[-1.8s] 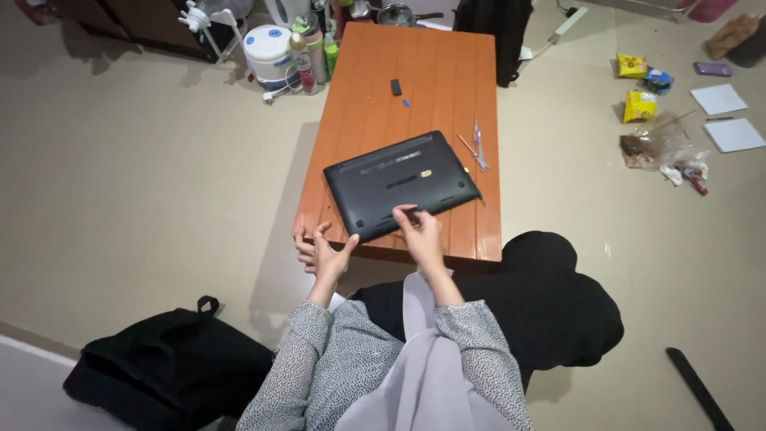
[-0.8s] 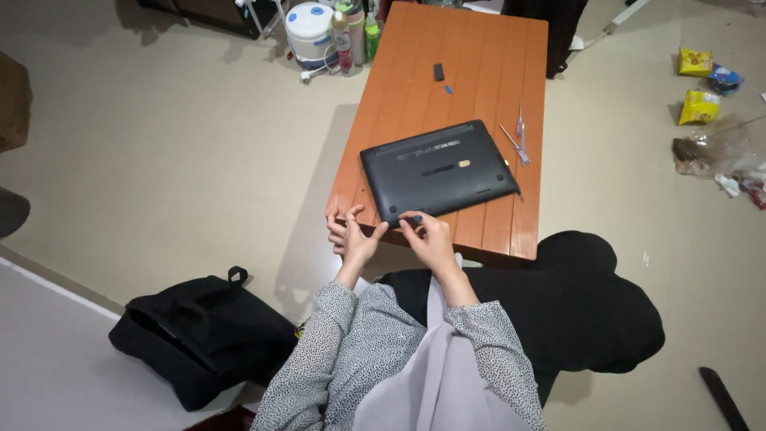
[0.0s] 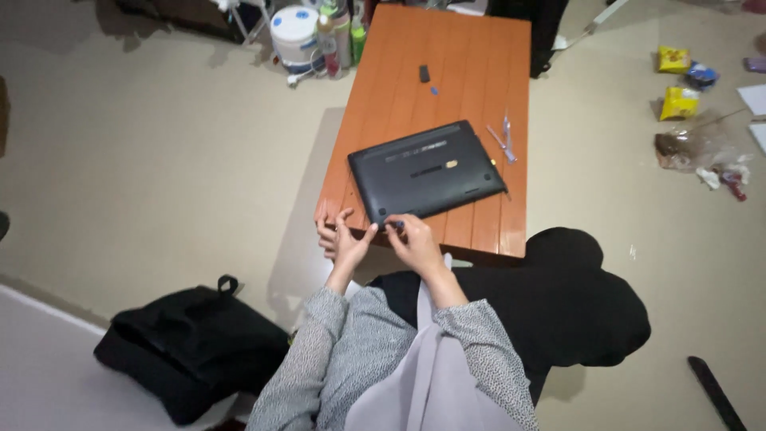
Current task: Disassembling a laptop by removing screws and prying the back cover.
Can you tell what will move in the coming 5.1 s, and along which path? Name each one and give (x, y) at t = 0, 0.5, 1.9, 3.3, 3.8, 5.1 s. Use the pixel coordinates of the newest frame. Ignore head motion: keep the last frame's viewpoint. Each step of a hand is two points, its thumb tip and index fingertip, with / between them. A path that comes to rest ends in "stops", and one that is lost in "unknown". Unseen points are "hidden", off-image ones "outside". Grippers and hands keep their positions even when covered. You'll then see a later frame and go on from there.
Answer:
small dark screwdriver with blue handle: (395, 224) (392, 227) (393, 223) (385, 229) (389, 226) (446, 204)
left hand: (377, 225)/(351, 211) (376, 224)/(350, 210) (379, 229)/(381, 224) (377, 234)/(379, 223) (379, 229)/(378, 220) (373, 227)/(371, 227)
right hand: (389, 229)/(387, 224) (387, 231)/(385, 223) (389, 227)/(388, 221) (383, 233)/(380, 226) (384, 230)/(382, 225) (446, 202)/(448, 202)

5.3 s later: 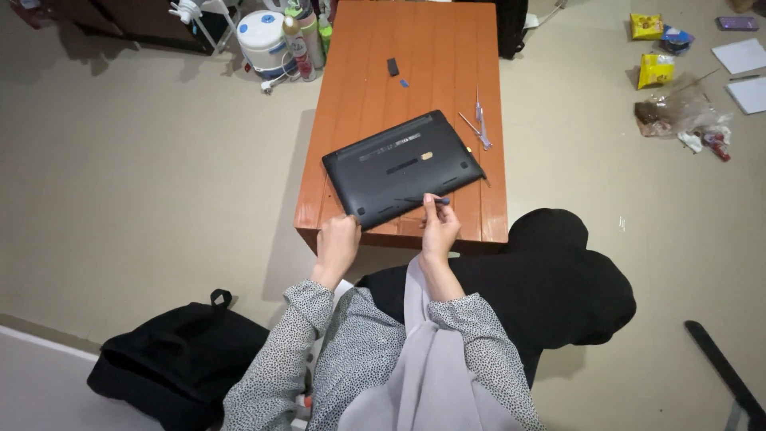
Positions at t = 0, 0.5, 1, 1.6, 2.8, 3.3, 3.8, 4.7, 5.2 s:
small dark screwdriver with blue handle: (429, 200) (428, 200) (433, 202) (441, 210) (437, 208) (441, 206) (439, 207) (435, 205) (417, 211)
left hand: (356, 228)/(354, 228) (351, 221)/(348, 222) (350, 223)/(350, 217) (344, 225)/(350, 218) (351, 219)/(350, 224) (351, 222)/(350, 221) (345, 228)/(349, 217) (352, 227)/(347, 219) (367, 243)/(349, 212)
right hand: (427, 196)/(429, 196) (427, 198)/(429, 197) (431, 198)/(433, 199) (440, 207)/(442, 206) (437, 207)/(439, 207) (439, 204)/(439, 205) (437, 203)/(438, 204) (433, 204)/(434, 203) (409, 212)/(411, 207)

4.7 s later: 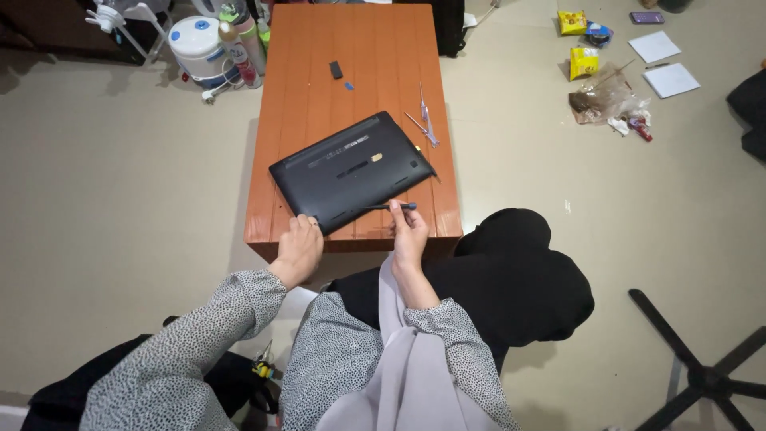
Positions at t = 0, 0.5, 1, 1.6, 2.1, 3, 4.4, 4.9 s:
small dark screwdriver with blue handle: (395, 206) (377, 213) (353, 231) (339, 237) (336, 239) (328, 242) (332, 240) (328, 235)
left hand: (312, 235)/(306, 228) (329, 251)/(307, 220) (323, 259)/(307, 225) (320, 270)/(311, 229) (328, 255)/(313, 234) (324, 239)/(323, 235) stops
right hand: (392, 205)/(393, 204) (368, 215)/(371, 210) (345, 231)/(344, 230) (334, 240)/(327, 238) (331, 242)/(325, 239) (329, 247)/(324, 240) (331, 241)/(329, 236) (327, 241)/(327, 235)

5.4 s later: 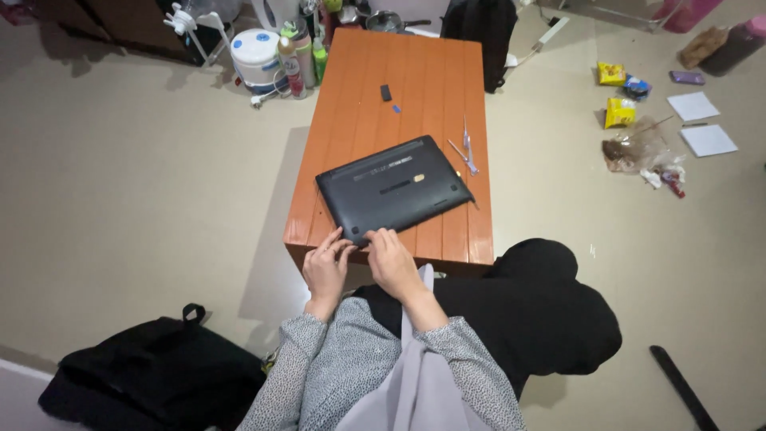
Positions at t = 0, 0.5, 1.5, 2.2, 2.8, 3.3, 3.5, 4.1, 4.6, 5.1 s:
small dark screwdriver with blue handle: (369, 243) (384, 231) (430, 225) (429, 224) (424, 229) (412, 231) (410, 231) stops
left hand: (354, 247)/(351, 246) (352, 244)/(349, 247) (387, 229)/(384, 232) (392, 227)/(378, 214) (384, 224)/(379, 211) (374, 230)/(378, 221) (374, 230)/(379, 222) (374, 231)/(378, 223) (375, 231)/(378, 224) (389, 235)/(386, 232)
right hand: (371, 244)/(365, 236) (393, 236)/(384, 231) (440, 225)/(447, 225) (438, 224)/(445, 223) (430, 224)/(436, 224) (410, 230)/(411, 228) (408, 230)/(409, 228) (408, 231)/(407, 228) (401, 229)/(403, 228) (386, 230)/(403, 231)

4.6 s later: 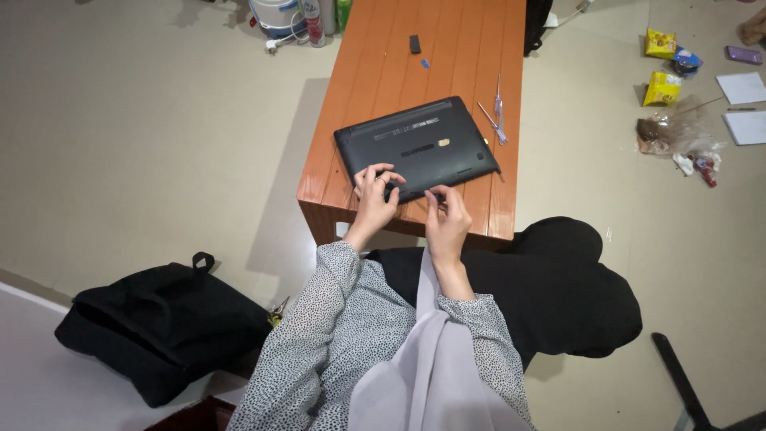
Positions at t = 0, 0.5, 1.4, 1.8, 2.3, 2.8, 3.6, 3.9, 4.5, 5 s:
left hand: (398, 192)/(402, 185) (412, 197)/(410, 194) stops
right hand: (428, 193)/(431, 191) (412, 192)/(430, 195) (416, 192)/(434, 190) (422, 193)/(426, 185) (417, 194)/(423, 183) (421, 191)/(433, 195) (412, 194)/(433, 202) (421, 192)/(422, 182) (423, 191)/(431, 175) (417, 191)/(431, 195)

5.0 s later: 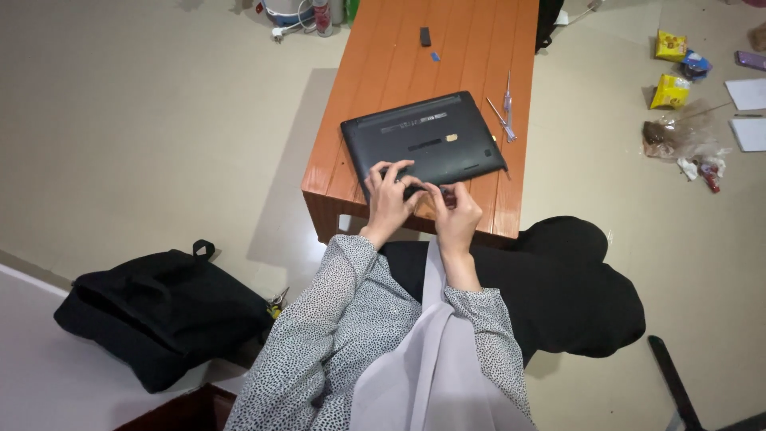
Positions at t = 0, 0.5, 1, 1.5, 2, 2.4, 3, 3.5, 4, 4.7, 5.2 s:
small dark screwdriver with blue handle: (439, 189) (431, 189) (439, 189) (434, 187) (429, 188) (435, 190) (432, 188) (427, 184) stops
right hand: (424, 186)/(438, 191) (429, 188)/(427, 179) (423, 186)/(439, 183) (432, 188)/(435, 169) (424, 189)/(423, 173) (419, 188)/(428, 188) (415, 189)/(428, 192) (415, 185)/(424, 186) (420, 188)/(418, 180) (416, 188)/(416, 184) (414, 190)/(421, 189)

